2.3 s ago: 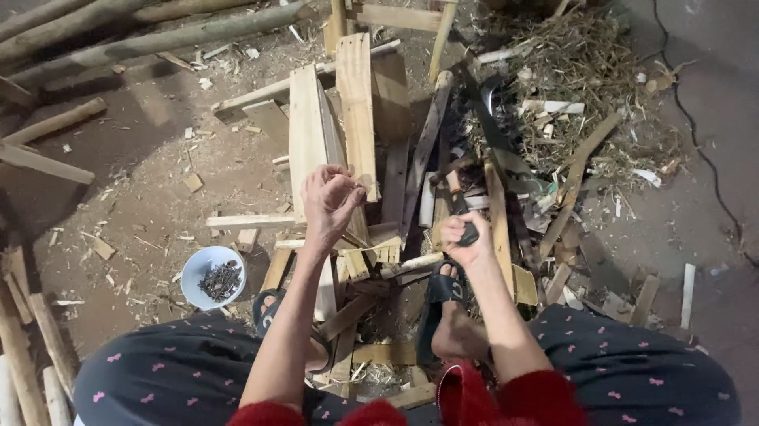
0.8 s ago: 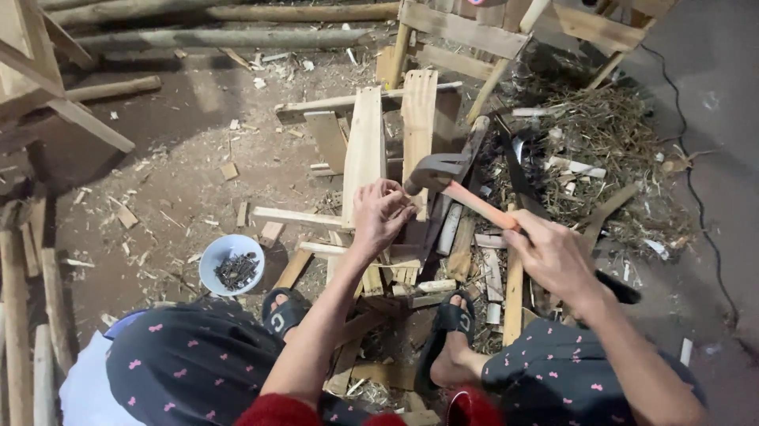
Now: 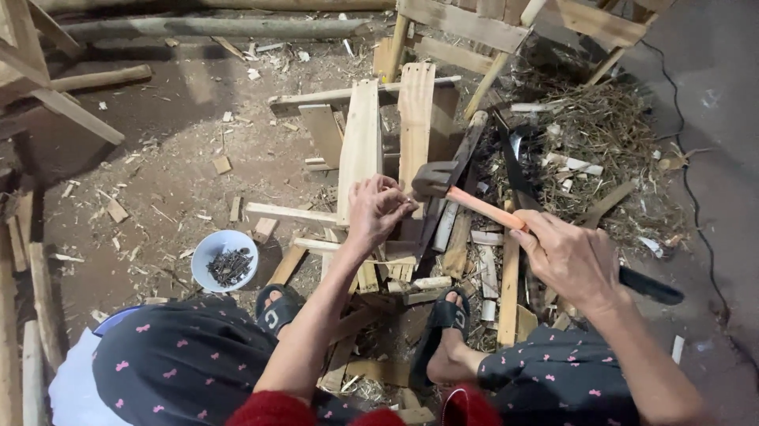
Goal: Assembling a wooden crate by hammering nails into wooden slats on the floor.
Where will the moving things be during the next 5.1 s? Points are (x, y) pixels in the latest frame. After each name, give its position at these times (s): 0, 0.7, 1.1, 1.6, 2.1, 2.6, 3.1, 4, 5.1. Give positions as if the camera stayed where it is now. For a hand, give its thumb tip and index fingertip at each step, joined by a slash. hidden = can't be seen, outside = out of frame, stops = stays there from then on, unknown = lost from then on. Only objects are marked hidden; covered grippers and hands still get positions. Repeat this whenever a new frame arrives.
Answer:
claw hammer with orange and black handle: (516, 222) (517, 222) (522, 212) (495, 270) (486, 273) stops
partly assembled wooden crate frame: (377, 156) (380, 160) (378, 154) (389, 148) (392, 148) (397, 145) (392, 144) (384, 141) (386, 142)
short pale wooden board: (342, 289) (342, 289) (342, 289) (342, 289) (342, 289) (342, 289) (342, 289) (334, 286) (358, 301)
left hand: (411, 208)/(406, 206) (413, 208)/(405, 207) (413, 202)/(405, 201) (418, 202)/(409, 204) (420, 202)/(411, 204) (419, 201)/(411, 201) (416, 194)/(410, 194) (421, 196)/(415, 196) (419, 190)/(412, 190)
right hand: (520, 231)/(521, 229) (518, 226)/(512, 228) (516, 218)/(513, 223) (491, 277)/(495, 279) (495, 293)/(513, 289) (488, 288)/(505, 290) (482, 253)/(483, 255) (322, 308)/(331, 295) (403, 275)/(412, 269)

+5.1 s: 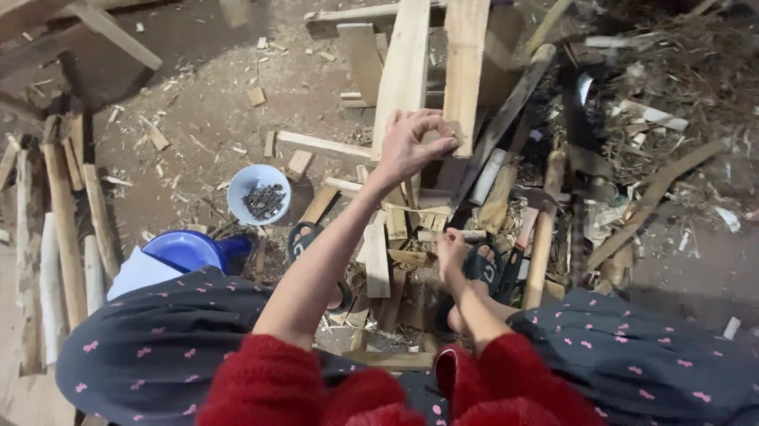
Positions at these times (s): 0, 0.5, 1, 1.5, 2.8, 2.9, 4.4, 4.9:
long yellowish wooden slat: (504, 187) (504, 187) (504, 187) (500, 184) (507, 152) (492, 149) (468, 157) (461, 163)
left hand: (457, 144)/(449, 144) (458, 144)/(448, 142) (453, 151)/(444, 147) (455, 149)/(443, 147) (447, 154)/(437, 150) stops
right hand: (434, 235)/(444, 229) (441, 227)/(447, 226) (430, 233)/(430, 224) (485, 229)/(492, 226) (508, 151)/(505, 142) (497, 150)/(494, 142) (455, 153)/(450, 152) (456, 150)/(445, 150)

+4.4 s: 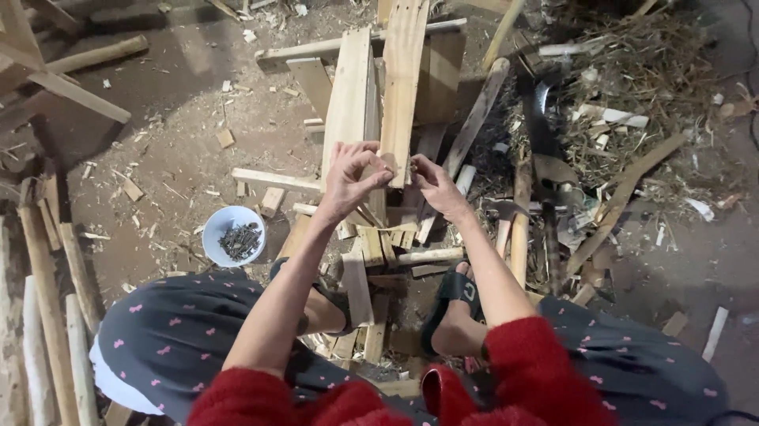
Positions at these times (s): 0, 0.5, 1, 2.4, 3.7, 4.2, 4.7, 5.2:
claw hammer with orange and black handle: (502, 248) (502, 248) (502, 248) (514, 246) (489, 184) (516, 179) (506, 183) (507, 185)
left hand: (392, 177)/(385, 173) (391, 179)/(382, 177) (395, 184)/(386, 181) (397, 183)/(389, 181) (400, 179)/(393, 179) (398, 175)/(397, 175) stops
right hand: (406, 173)/(402, 173) (407, 170)/(398, 170) (410, 172)/(399, 169) (507, 231)/(516, 232) (432, 167)/(444, 176) (484, 171)/(495, 174) (472, 173)/(477, 176) (474, 176)/(483, 180)

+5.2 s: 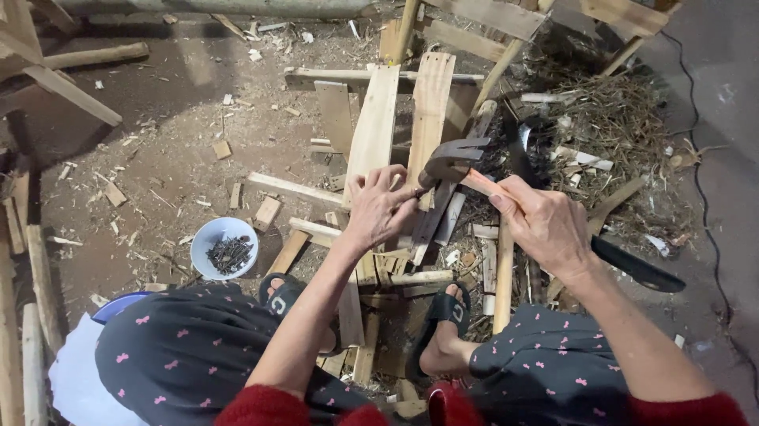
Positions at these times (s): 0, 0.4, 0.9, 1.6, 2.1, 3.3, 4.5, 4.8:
left hand: (416, 201)/(417, 197) (424, 207)/(422, 185) (419, 205)/(426, 182) (419, 207)/(424, 188) (427, 210)/(429, 182) (418, 203)/(420, 192) (420, 212)/(413, 169) (418, 213)/(414, 169)

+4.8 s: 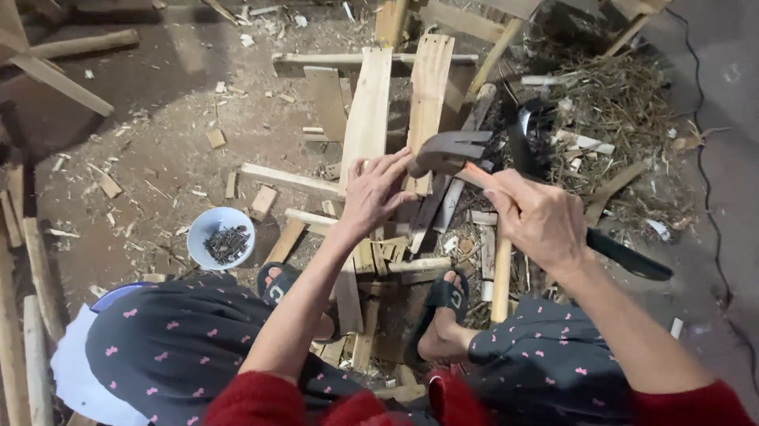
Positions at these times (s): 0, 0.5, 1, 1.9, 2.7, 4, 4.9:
claw hammer with orange and black handle: (515, 198) (533, 179) (504, 264) hidden hidden (487, 266) (487, 266)
partly assembled wooden crate frame: (387, 128) (382, 129) (388, 127) (374, 131) (352, 139) (322, 151) (312, 161)
long yellowish wooden slat: hidden hidden hidden (470, 186) (469, 191) (419, 206) (411, 216)
left hand: (418, 199)/(414, 154) (415, 208)/(398, 141) (417, 212)/(414, 148) (358, 201)/(383, 152) (312, 130)/(344, 107) (410, 150)/(396, 101) (414, 177)/(403, 132)
right hand: (493, 189)/(494, 193) (530, 179)/(528, 191) (496, 258)/(501, 262) (473, 168)/(476, 162) (481, 168)/(477, 155) (441, 170)/(428, 176) (416, 176)/(408, 184)

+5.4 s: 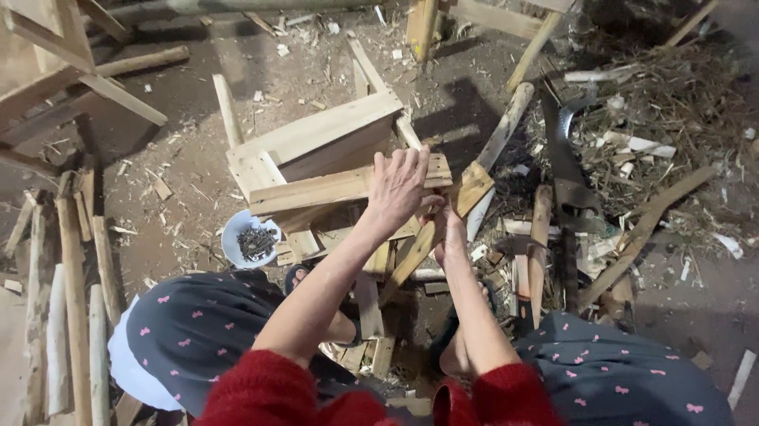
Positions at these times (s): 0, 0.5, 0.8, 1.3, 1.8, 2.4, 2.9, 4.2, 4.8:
partly assembled wooden crate frame: (332, 174) (331, 176) (330, 173) (333, 174) (333, 168) (334, 171) (332, 170) (319, 174) (315, 170)
long yellowish wooden slat: (436, 230) (444, 226) (444, 223) (472, 214) (489, 198) (455, 200) (453, 201) (425, 191) (419, 186)
left hand: (436, 196)/(424, 144) (420, 196)/(421, 146) (424, 199)/(421, 147) (427, 201)/(424, 148) (420, 188)/(423, 146) (446, 186)/(424, 154) (451, 187)/(439, 153) (420, 166)/(404, 133) (409, 162)/(397, 134)
right hand: (443, 197)/(449, 202) (448, 191)/(452, 198) (443, 188)/(439, 189) (470, 182)/(484, 193) (480, 187)/(479, 167) (443, 187)/(449, 171) (454, 197)/(451, 173) (427, 190)/(422, 167) (420, 182)/(413, 169)

